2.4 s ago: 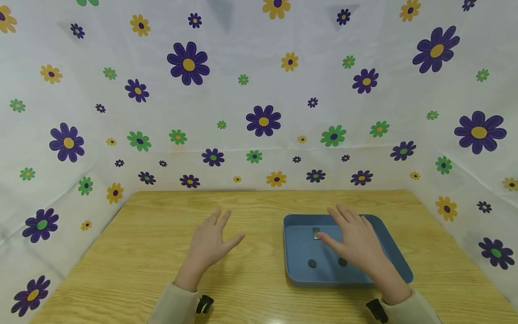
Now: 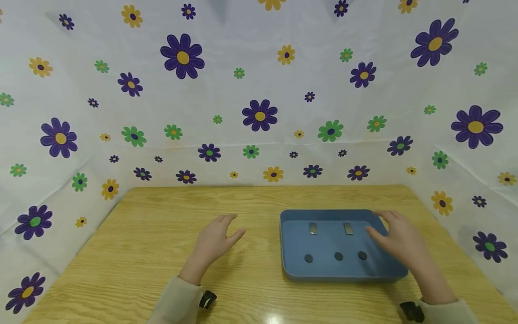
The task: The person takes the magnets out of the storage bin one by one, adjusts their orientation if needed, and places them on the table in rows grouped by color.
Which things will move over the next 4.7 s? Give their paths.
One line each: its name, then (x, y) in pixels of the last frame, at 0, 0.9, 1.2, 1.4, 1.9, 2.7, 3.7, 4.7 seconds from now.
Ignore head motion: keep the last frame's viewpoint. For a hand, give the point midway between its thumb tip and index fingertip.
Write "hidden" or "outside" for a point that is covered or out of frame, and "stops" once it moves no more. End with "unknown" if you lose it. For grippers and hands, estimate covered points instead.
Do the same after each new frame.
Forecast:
left hand: (243, 221) (270, 214) (280, 211) (285, 211) (297, 213) (312, 219) (314, 223) (314, 225)
right hand: (368, 219) (373, 224) (376, 227) (377, 230) (379, 236) (385, 243) stops

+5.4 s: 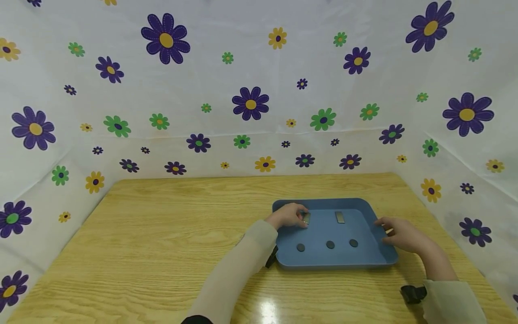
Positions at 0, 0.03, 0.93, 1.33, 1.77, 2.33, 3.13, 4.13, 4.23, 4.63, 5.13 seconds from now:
silver rectangular magnet: (306, 218) (306, 218) (304, 222) (305, 224) (305, 224) (306, 223) (309, 211) (299, 205) (296, 205) (276, 203) (254, 206)
left hand: (308, 217) (308, 218) (306, 221) (307, 224) (307, 224) (308, 224) (311, 210) (301, 204) (297, 204) (278, 202) (257, 205)

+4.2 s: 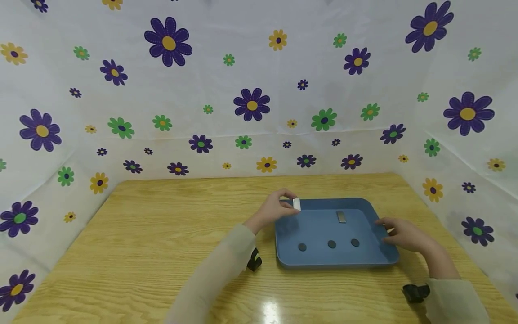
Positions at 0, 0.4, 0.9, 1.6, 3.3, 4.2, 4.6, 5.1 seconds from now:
silver rectangular magnet: (297, 204) (277, 202) (256, 206) (247, 215) stops
left hand: (298, 204) (279, 202) (259, 205) (250, 212) (260, 203) (297, 191) (308, 189) (317, 187)

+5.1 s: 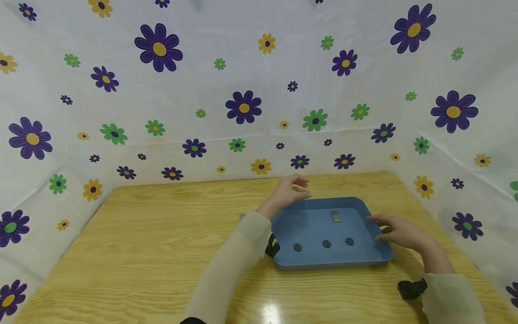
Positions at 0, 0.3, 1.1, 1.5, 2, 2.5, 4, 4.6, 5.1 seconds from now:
left hand: (311, 187) (315, 189) (326, 197) (331, 205) (334, 211) (334, 213) (336, 218) stops

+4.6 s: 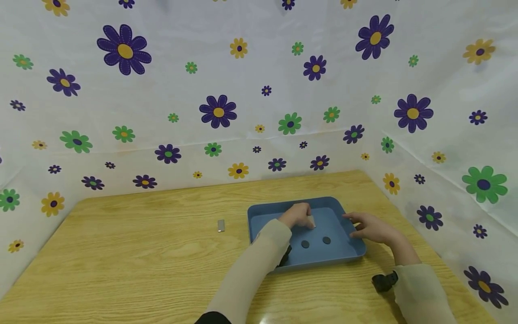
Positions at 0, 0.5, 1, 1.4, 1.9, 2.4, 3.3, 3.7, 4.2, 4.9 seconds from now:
silver rectangular magnet: (312, 221) (312, 220) (312, 219) (310, 217) (311, 212) (314, 203) (299, 198) (280, 199) (253, 203) (213, 214)
left hand: (312, 219) (313, 219) (312, 218) (311, 216) (311, 211) (314, 203) (300, 199) (281, 200) (254, 204) (217, 213)

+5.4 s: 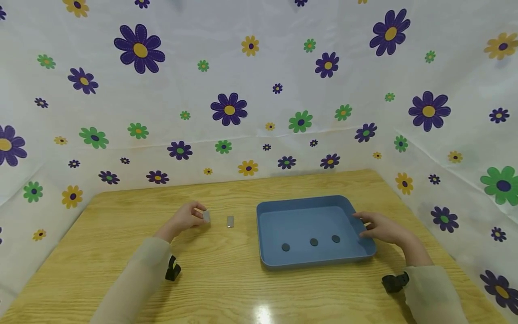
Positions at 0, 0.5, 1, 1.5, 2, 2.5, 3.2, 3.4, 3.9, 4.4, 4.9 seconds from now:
left hand: (210, 214) (208, 219) (208, 221) (208, 222) (207, 223) (207, 222) (210, 207) (219, 205) (247, 201) (267, 207) (278, 218)

